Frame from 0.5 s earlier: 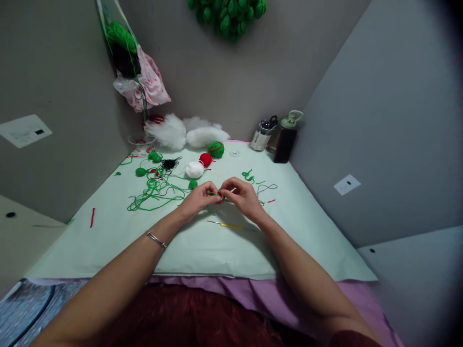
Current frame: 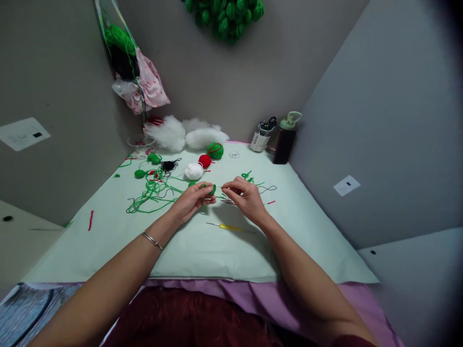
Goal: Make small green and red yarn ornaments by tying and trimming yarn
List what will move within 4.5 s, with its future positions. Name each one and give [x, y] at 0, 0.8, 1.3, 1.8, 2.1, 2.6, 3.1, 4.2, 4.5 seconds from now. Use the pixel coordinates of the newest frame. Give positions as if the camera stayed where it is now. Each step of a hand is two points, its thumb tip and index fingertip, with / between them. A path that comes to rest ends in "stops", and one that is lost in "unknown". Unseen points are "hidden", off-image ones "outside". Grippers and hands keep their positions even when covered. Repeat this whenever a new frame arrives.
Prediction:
small green and red crocheted ornament: [213, 190] [213, 191] [215, 192] [217, 194] [218, 195] [218, 197] stops
needle threaded with black yarn: [266, 190] [265, 189] [266, 189] [265, 190] [264, 190] [264, 191] [264, 192] [231, 213] [242, 198]
left hand: [216, 188]/[213, 188] [217, 190]/[214, 189] [216, 191]/[217, 189] [216, 191]/[218, 191] [218, 193]/[217, 192] [220, 193]/[216, 194] [223, 203]/[219, 200] [219, 196]/[213, 196] [219, 196]/[214, 197]
right hand: [224, 190]/[221, 192] [223, 194]/[221, 197] [224, 193]/[222, 196] [223, 194]/[222, 195] [220, 194]/[222, 196] [219, 199]/[214, 189] [219, 197]/[220, 200] [230, 193]/[229, 201] [242, 180]/[242, 179]

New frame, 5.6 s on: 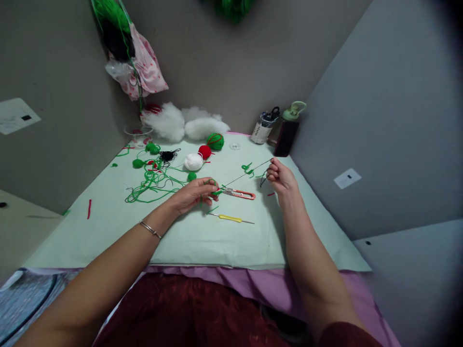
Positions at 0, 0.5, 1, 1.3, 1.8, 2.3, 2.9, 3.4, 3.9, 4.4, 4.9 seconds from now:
small green and red crocheted ornament: [216, 192] [214, 191] [209, 182] [210, 178] [199, 171] [208, 177] stops
red thread snips: [239, 194] [239, 194] [239, 194] [231, 193] [240, 182] [224, 177] [225, 182] [227, 178] [225, 181] [220, 199] [228, 201]
needle threaded with black yarn: [260, 171] [262, 171] [256, 179] [256, 179] [256, 179] [256, 179] [256, 179] [256, 179] [256, 179] [256, 179] [250, 181]
left hand: [220, 189]/[216, 189] [218, 187]/[214, 188] [211, 180]/[215, 174] [209, 176]/[212, 174] [196, 169]/[198, 167] [208, 175]/[208, 173] stops
right hand: [270, 154]/[273, 162] [274, 156]/[275, 162] [239, 183]/[236, 184] [238, 196]/[235, 190] [245, 183]/[241, 190] [219, 181]/[220, 185] [218, 189]/[222, 188] [222, 184]/[226, 181] [219, 186]/[223, 183] [217, 205]/[217, 201] [252, 181]/[249, 184]

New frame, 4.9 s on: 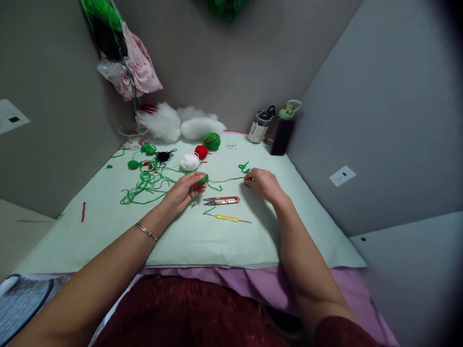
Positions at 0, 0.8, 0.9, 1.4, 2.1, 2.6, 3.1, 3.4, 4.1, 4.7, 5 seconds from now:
small green and red crocheted ornament: [204, 179] [210, 189] [211, 188] [212, 188] [212, 189] [212, 189] [215, 191] [215, 192] [215, 193] [210, 184] [208, 183]
needle threaded with black yarn: [246, 180] [236, 179] [235, 179] [232, 185] [229, 185] [228, 188] [214, 201] [225, 194] [227, 192] [225, 191] [219, 192]
left hand: [206, 177]/[204, 176] [214, 184]/[212, 184] [215, 184]/[212, 184] [216, 185]/[214, 185] [216, 186]/[216, 185] [216, 186]/[216, 185] [219, 187]/[218, 186] [219, 189]/[218, 185] [221, 193]/[218, 189] [214, 185]/[210, 180] [212, 184]/[206, 179]
right hand: [249, 180]/[246, 183] [253, 185]/[249, 188] [251, 186]/[248, 189] [241, 169]/[241, 168] [235, 173]/[235, 174] [240, 168]/[241, 168] [216, 183]/[220, 185] [220, 179]/[223, 183] [225, 174]/[228, 176] [225, 176]/[223, 177] [216, 186]/[214, 189]

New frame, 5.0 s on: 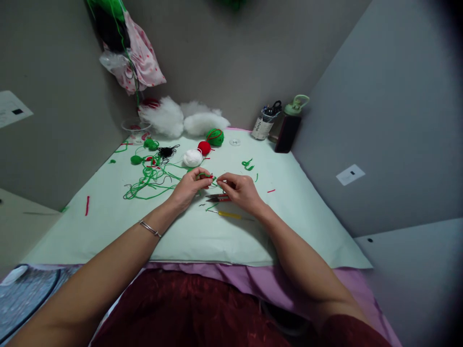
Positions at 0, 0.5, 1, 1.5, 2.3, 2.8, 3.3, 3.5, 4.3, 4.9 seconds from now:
needle threaded with black yarn: [223, 188] [221, 186] [220, 188] [217, 194] [228, 189] [223, 191] [240, 175] [252, 176] [239, 182] [254, 180]
left hand: [215, 180]/[209, 176] [215, 180]/[209, 177] [215, 181]/[209, 178] [211, 187]/[210, 185] [217, 183]/[215, 181] [219, 183]/[215, 179] [221, 187]/[217, 184] stops
right hand: [219, 183]/[216, 185] [220, 184]/[217, 187] [221, 185]/[218, 188] [218, 185]/[216, 189] [225, 175]/[226, 180] [223, 179]/[223, 180] [265, 154]/[269, 159] [287, 155]/[294, 160] [243, 176]/[240, 182] [262, 175]/[260, 178]

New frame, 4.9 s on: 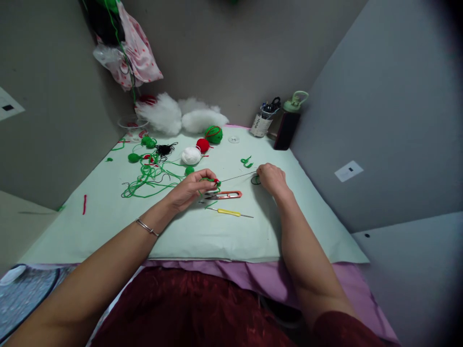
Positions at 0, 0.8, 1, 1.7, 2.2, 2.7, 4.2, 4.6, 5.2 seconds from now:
small green and red crocheted ornament: [216, 183] [216, 182] [214, 180] [218, 183] [214, 177] [210, 174] [214, 177] stops
needle threaded with black yarn: [253, 177] [259, 175] [252, 176] [254, 176] [237, 186] [226, 181] [226, 183] [224, 182] [252, 178]
left hand: [217, 184]/[214, 182] [217, 184]/[214, 182] [218, 183]/[213, 180] [212, 188]/[225, 175] [216, 177]/[212, 173] [212, 173]/[208, 172] [214, 175]/[213, 175] [214, 176]/[214, 175] [217, 181]/[213, 180]
right hand: [261, 172]/[259, 176] [271, 168]/[269, 171] [257, 159]/[252, 163] [221, 178]/[225, 186] [230, 170]/[227, 166] [225, 176]/[221, 178] [226, 178]/[219, 179] [224, 179]/[220, 179] [216, 181]/[213, 183]

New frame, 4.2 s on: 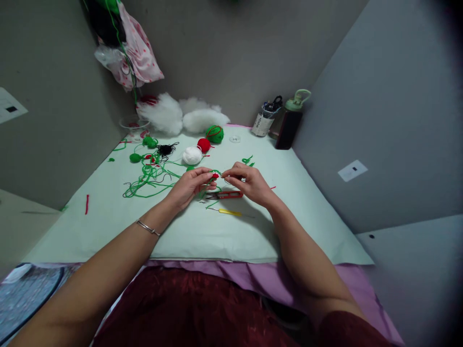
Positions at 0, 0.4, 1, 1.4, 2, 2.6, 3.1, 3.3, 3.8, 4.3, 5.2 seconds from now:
small green and red crocheted ornament: [215, 176] [215, 176] [213, 179] [208, 175] [205, 171] [212, 176] [210, 173] [210, 173] [213, 176] stops
needle threaded with black yarn: [227, 183] [225, 182] [254, 178] [222, 180] [245, 175] [221, 182] [240, 198] [232, 202] [224, 202] stops
left hand: [215, 174]/[214, 174] [214, 176]/[214, 175] [218, 181]/[214, 179] [212, 175]/[206, 174] [208, 171]/[203, 171] [215, 175]/[208, 176] [211, 174]/[206, 174] [211, 174]/[207, 172] [215, 176]/[208, 173] [216, 177]/[209, 175] [216, 178]/[213, 175]
right hand: [226, 178]/[220, 179] [225, 178]/[220, 179] [217, 181]/[214, 182] [234, 163]/[232, 168] [261, 152]/[259, 150] [223, 177]/[221, 180] [250, 194]/[249, 192] [236, 177]/[228, 173] [224, 177]/[220, 179] [224, 179]/[222, 183] [215, 179]/[223, 181]

